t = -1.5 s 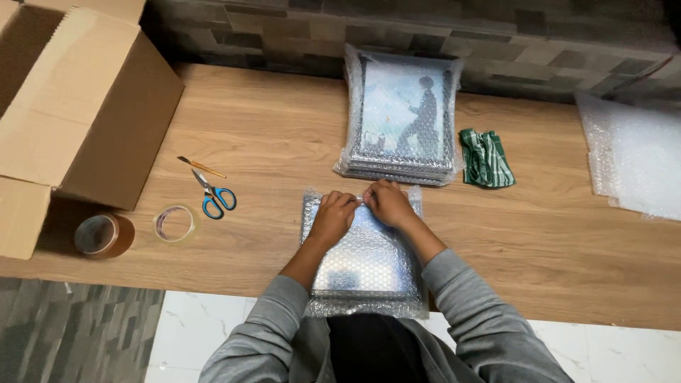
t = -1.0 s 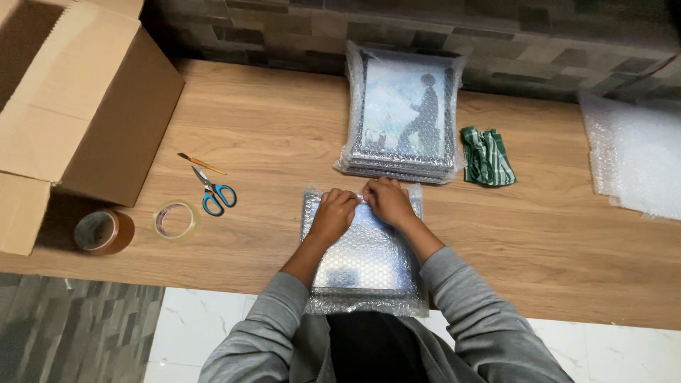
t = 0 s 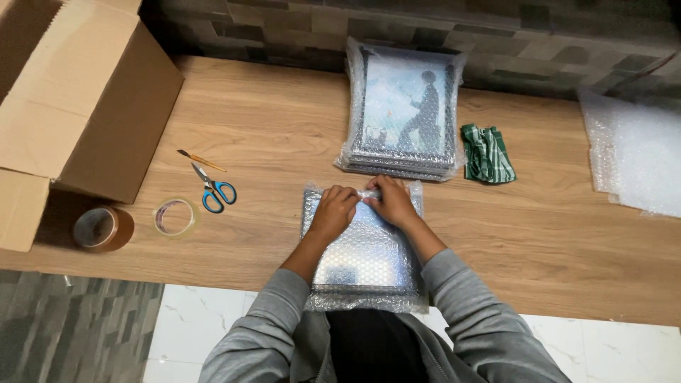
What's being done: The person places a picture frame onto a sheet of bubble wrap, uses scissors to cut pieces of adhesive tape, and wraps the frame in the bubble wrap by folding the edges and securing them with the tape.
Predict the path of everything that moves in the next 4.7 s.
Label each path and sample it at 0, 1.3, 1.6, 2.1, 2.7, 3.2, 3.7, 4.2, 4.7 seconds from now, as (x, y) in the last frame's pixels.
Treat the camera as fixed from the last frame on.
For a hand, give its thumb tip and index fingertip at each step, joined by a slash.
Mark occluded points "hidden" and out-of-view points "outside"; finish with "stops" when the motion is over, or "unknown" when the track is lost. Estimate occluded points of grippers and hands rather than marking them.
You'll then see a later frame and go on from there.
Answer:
bubble-wrapped picture frame: (364, 247) (369, 245) (374, 254) (369, 248) (366, 243) (366, 248) (362, 248) (361, 229) (361, 229)
left hand: (353, 205)/(358, 203) (358, 226)/(357, 202) (341, 251)/(327, 225) (349, 321)/(336, 303) (352, 243)/(349, 226) (351, 216)/(348, 204) (309, 229)/(304, 220) (128, 302)/(127, 300) (69, 286)/(76, 284)
right hand: (368, 202)/(370, 188) (362, 297)/(369, 286) (376, 294)/(385, 281) (378, 245)/(377, 234) (379, 218)/(378, 205) (382, 217)/(384, 205) (339, 237)/(335, 221) (182, 300)/(195, 294) (156, 299)/(166, 290)

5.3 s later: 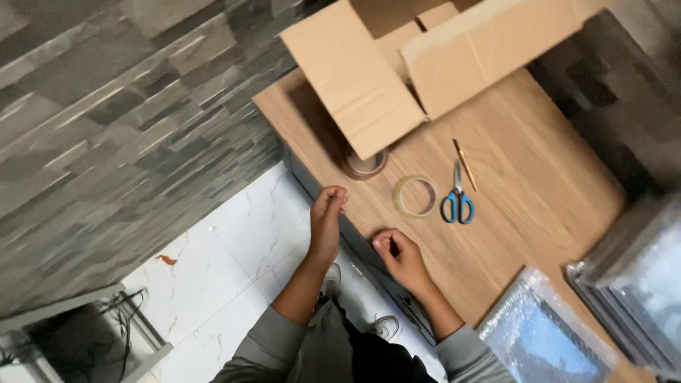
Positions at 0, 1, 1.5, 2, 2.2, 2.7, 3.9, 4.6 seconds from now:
bubble-wrapped picture frame: (545, 340) (545, 340) (532, 364) stops
small piece of clear tape: (344, 198) (635, 375) (609, 352) (626, 355) (621, 348) (618, 346) (631, 358) (628, 366)
left hand: (340, 191)/(343, 192) (610, 372)/(617, 363) (576, 341)/(579, 331) (574, 339)/(575, 325) (574, 330)/(570, 324) (573, 332)/(570, 325) (568, 325)/(567, 321) (571, 334)/(579, 336)
right hand: (376, 242)/(376, 241) (634, 379)/(636, 374) (611, 370)/(627, 347) (624, 370)/(628, 343) (616, 361)/(622, 334) (618, 355)/(614, 330) (625, 382)/(627, 351) (611, 380)/(627, 357)

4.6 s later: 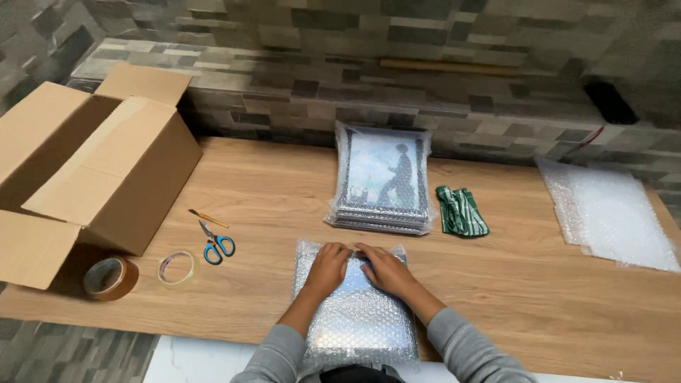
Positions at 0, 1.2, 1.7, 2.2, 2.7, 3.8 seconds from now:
right hand: (365, 268)/(357, 245) (362, 251)/(361, 249) (360, 256)/(359, 243) (360, 256)/(358, 244) (362, 254)/(358, 244) (366, 252)/(363, 244)

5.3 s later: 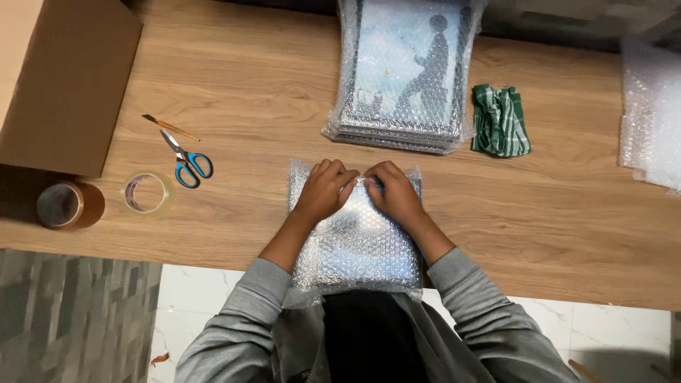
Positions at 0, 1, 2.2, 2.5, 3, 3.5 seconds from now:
bubble-wrapped picture frame: (355, 231) (353, 234) (349, 237) (349, 237) (336, 235) (385, 187)
left hand: (353, 182)/(354, 179) (288, 180)/(295, 178) (334, 310)/(332, 329) (353, 301)/(348, 296) (321, 287)/(319, 288) (325, 207)/(314, 199)
right hand: (367, 183)/(366, 178) (412, 176)/(407, 171) (356, 186)/(352, 175) (356, 189)/(352, 177) (373, 196)/(375, 183) (449, 181)/(456, 169)

